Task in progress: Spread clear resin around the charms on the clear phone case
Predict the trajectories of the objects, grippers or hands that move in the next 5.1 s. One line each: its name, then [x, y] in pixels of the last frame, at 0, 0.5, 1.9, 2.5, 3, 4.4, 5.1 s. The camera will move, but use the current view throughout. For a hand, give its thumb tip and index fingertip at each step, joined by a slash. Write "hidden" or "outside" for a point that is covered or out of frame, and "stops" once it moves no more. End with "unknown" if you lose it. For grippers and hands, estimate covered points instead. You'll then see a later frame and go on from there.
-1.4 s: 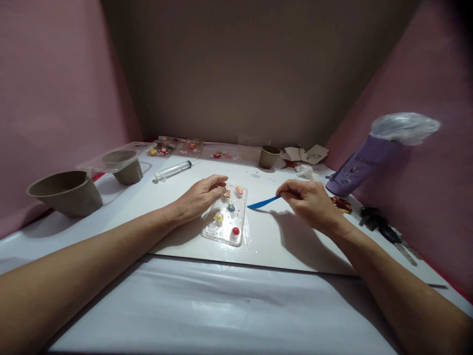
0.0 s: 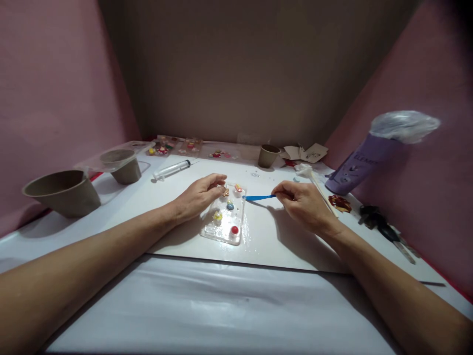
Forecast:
blue plastic knife: [261, 198] [259, 207] [259, 211] [255, 221] stops
left hand: [226, 187]/[230, 178] [226, 188]/[228, 179] [226, 188]/[229, 180] [226, 188]/[230, 179] [227, 191]/[230, 181] [231, 195]/[233, 189] [231, 195]/[233, 189]
right hand: [281, 194]/[272, 196] [277, 198]/[270, 202] [278, 200]/[270, 205] [273, 210]/[265, 215] stops

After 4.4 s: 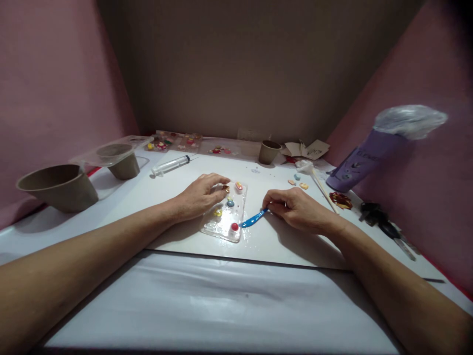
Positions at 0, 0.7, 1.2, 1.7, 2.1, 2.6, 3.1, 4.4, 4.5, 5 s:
left hand: [231, 191]/[233, 185] [231, 191]/[233, 185] [230, 192]/[233, 189] [231, 193]/[234, 190] [231, 194]/[234, 190] [230, 194]/[234, 191] [231, 197]/[235, 195] [227, 171]/[230, 176] [227, 171]/[230, 176] [229, 174]/[231, 177]
right hand: [273, 206]/[265, 211] [273, 206]/[264, 210] [273, 206]/[265, 210] [273, 206]/[264, 210] [274, 206]/[265, 210] [274, 206]/[264, 209] [273, 208]/[264, 210] [274, 196]/[268, 201] [275, 194]/[270, 200] [280, 198]/[272, 202]

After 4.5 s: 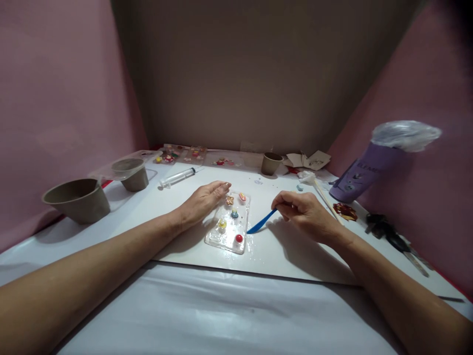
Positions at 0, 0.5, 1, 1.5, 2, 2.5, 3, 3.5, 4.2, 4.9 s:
blue plastic knife: [262, 222] [265, 224] [269, 213] [263, 234] [265, 238] [256, 224] [256, 223] [256, 222] [260, 222] [259, 228]
right hand: [279, 206]/[274, 212] [284, 209]/[276, 214] [290, 202]/[282, 206] [283, 217]/[275, 223] [277, 218]/[276, 223] [277, 210]/[270, 214] [277, 208]/[272, 213] [278, 208]/[272, 212] [280, 207]/[274, 213] [280, 211]/[272, 217]

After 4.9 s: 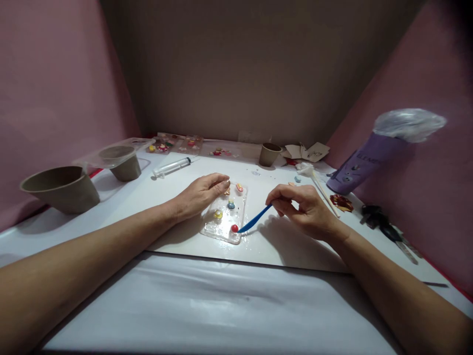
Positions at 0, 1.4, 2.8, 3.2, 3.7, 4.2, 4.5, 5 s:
blue plastic knife: [256, 219] [252, 222] [247, 225] [246, 225] [246, 225] [252, 219] stops
left hand: [232, 182]/[232, 181] [234, 190]/[235, 189] [235, 196]/[236, 193] [235, 197]/[236, 194] [235, 197]/[236, 194] [234, 190]/[236, 187] stops
right hand: [277, 202]/[269, 207] [273, 204]/[265, 209] [271, 209]/[261, 214] [270, 210]/[260, 214] [271, 209]/[262, 214] [272, 204]/[266, 208] stops

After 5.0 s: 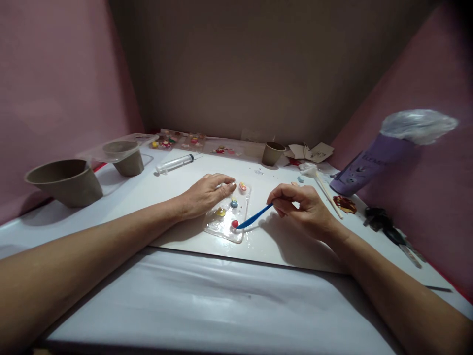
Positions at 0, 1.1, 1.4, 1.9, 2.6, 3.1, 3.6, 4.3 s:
blue plastic knife: [255, 217] [257, 215] [257, 215] [254, 217] [251, 219] [248, 221] stops
right hand: [276, 201]/[270, 206] [277, 200]/[272, 204] [276, 200]/[271, 205] [276, 201]/[269, 206] [274, 204]/[267, 208] [273, 208]/[264, 212] [272, 209]/[263, 213] [269, 210]/[262, 215]

